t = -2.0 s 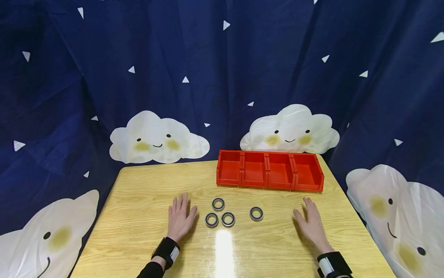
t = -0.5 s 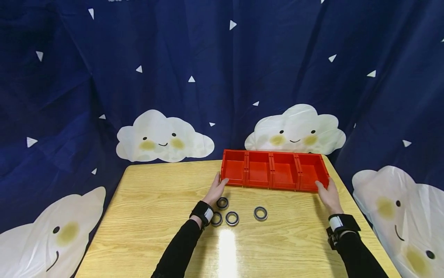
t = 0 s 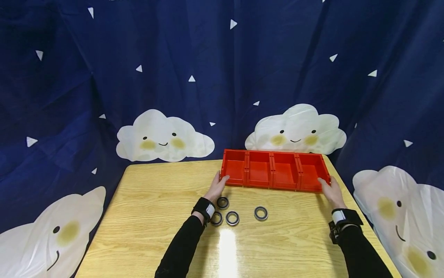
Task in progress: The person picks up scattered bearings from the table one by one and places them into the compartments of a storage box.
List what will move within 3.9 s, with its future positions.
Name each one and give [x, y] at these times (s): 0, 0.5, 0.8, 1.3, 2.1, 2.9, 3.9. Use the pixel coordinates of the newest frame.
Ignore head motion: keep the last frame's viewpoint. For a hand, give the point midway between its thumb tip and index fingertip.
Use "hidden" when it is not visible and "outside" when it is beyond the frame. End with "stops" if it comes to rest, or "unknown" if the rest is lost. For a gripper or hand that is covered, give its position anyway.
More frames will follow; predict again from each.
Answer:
red four-compartment storage box: [275, 171] [268, 173] [262, 173] [253, 173] [243, 175] [235, 179] [234, 182]
left hand: [225, 172] [219, 174] [212, 175] [203, 177] [193, 181] [183, 186] [182, 191]

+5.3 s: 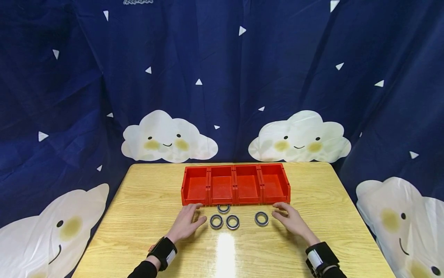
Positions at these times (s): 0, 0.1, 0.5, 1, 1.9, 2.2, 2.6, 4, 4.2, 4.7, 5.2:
metal ring bearing: [216, 222] [216, 222] [216, 222] [216, 222] [216, 222] [216, 222] [216, 222] [214, 219] [212, 216] [205, 207] [200, 200]
left hand: [206, 211] [207, 213] [212, 219] [217, 225] [218, 223] [219, 223] [220, 223] [217, 221] [215, 217] [209, 208] [204, 202]
right hand: [275, 209] [274, 209] [272, 211] [272, 213] [263, 215] [261, 216] [259, 215] [248, 217] stops

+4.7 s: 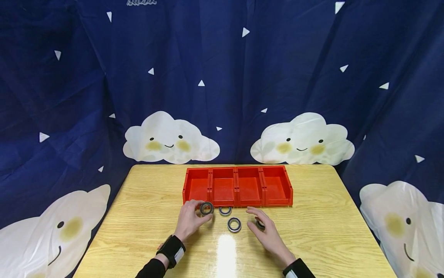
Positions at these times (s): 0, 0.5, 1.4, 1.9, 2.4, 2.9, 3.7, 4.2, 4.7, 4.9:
metal ring bearing: [207, 208] [202, 202] [197, 196] [198, 194] stops
left hand: [211, 210] [206, 204] [201, 197] stops
right hand: [248, 216] [248, 217] [249, 219] [250, 220] [250, 220] [249, 222] [249, 227] stops

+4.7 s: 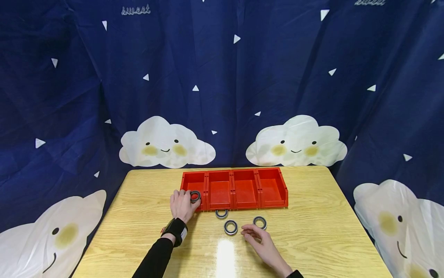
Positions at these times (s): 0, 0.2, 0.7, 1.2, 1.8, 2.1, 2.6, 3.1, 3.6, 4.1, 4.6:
left hand: [197, 197] [197, 197] [198, 197] [198, 198] [199, 197] [200, 198] [200, 199] [199, 198] [200, 198] [197, 189] [207, 203]
right hand: [244, 231] [244, 231] [244, 231] [245, 232] [246, 234] [247, 234] [247, 232] [247, 231] [248, 229] [251, 226] [251, 219]

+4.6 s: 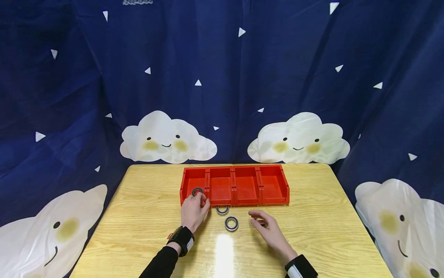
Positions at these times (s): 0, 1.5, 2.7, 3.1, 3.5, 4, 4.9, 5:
metal ring bearing: [222, 209] [223, 208] [219, 210] [215, 212] [216, 212] [217, 212] [214, 215] [214, 215]
left hand: [208, 200] [225, 207] [222, 206] [218, 212] [218, 215] [220, 213] [216, 219] [215, 219]
right hand: [252, 216] [246, 221] [248, 222] [248, 222] stops

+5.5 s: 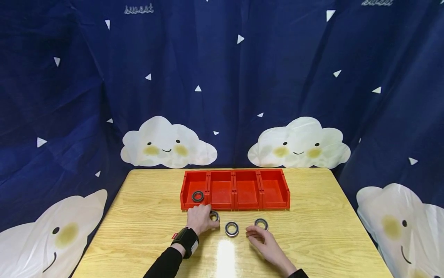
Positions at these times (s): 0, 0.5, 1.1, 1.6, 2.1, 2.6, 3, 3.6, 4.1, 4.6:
metal ring bearing: [213, 217] [214, 217] [213, 218] [215, 212] [215, 207] [216, 205] [215, 205] [220, 194] stops
left hand: [215, 220] [216, 220] [215, 220] [218, 213] [219, 208] [219, 205] [219, 205] [223, 194] [225, 192] [224, 196]

